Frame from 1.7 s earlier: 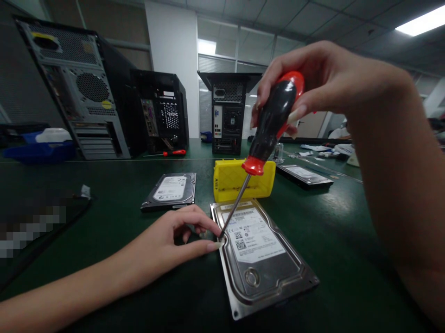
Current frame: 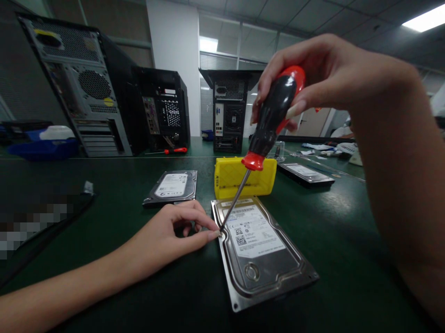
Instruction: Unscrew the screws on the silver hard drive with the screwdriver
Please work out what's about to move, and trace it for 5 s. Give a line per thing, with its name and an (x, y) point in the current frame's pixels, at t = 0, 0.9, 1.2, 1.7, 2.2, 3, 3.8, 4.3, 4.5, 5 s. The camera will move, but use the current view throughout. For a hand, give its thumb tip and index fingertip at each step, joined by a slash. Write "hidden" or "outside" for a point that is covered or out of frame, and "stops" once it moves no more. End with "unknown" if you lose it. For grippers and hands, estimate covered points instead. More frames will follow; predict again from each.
right hand: (291, 114)/(252, 102) (287, 117)/(250, 103) (290, 116)/(253, 102) (292, 117)/(252, 103) (297, 118)/(254, 103) (298, 121)/(255, 103) (293, 109)/(254, 97) (290, 106)/(255, 98) stops

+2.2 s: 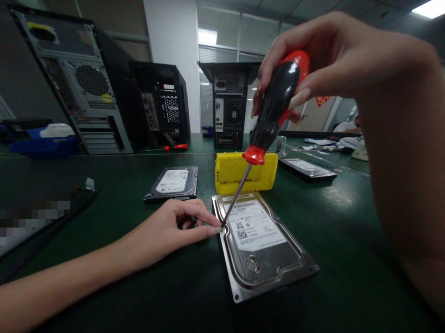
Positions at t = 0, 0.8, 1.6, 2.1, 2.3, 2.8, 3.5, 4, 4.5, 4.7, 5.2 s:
left hand: (219, 230)/(222, 231) (218, 226)/(221, 228) (218, 228)/(221, 228) (217, 228)/(222, 229) (217, 229)/(222, 230) (217, 229)/(223, 229) (217, 230)/(220, 231) (219, 228)/(217, 231) (221, 228)/(218, 232) (224, 228)/(219, 227) (218, 222)/(217, 217)
right hand: (299, 104)/(254, 91) (301, 108)/(255, 90) (296, 95)/(254, 83) (292, 92)/(255, 85) (294, 95)/(254, 83) (292, 94)/(253, 86) (303, 99)/(253, 84) (305, 104)/(249, 85) (306, 101)/(252, 82) (302, 104)/(251, 87) (285, 104)/(248, 92)

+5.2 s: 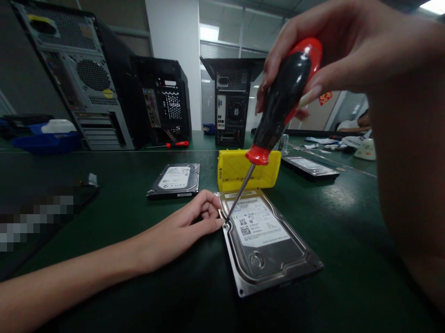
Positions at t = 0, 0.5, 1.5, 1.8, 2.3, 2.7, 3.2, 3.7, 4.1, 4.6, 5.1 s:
red and black screwdriver: (270, 129) (270, 125) (277, 118) (273, 123) (270, 126) (271, 127) (247, 120) (245, 118) (246, 117) (237, 114) (221, 112)
left hand: (224, 217)/(222, 212) (223, 221)/(220, 215) (221, 223)/(221, 211) (221, 222)/(222, 211) (222, 220)/(223, 209) (223, 220)/(224, 209) (230, 220)/(228, 210) (229, 235)/(227, 227) (229, 230)/(228, 228) (230, 229)/(230, 228) (231, 231)/(232, 227)
right hand: (298, 96)/(260, 84) (301, 68)/(255, 73) (336, 30)/(263, 55) (326, 42)/(264, 62) (303, 74)/(255, 75) (316, 89)/(258, 74) (267, 80)/(220, 47) (257, 75)/(223, 54) (252, 65)/(228, 37) (213, 55)/(199, 27) unknown

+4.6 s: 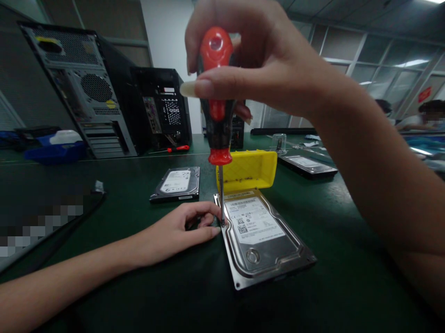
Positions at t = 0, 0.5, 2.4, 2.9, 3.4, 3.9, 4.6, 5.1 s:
red and black screwdriver: (219, 128) (204, 128) (219, 127) (221, 129) (218, 131) (217, 131) (223, 129) (224, 130)
right hand: (191, 89)/(182, 62) (171, 60)/(156, 58) (193, 11)/(186, 64) (197, 36)/(187, 84) (196, 30)/(197, 94) (215, 57)/(200, 77) unknown

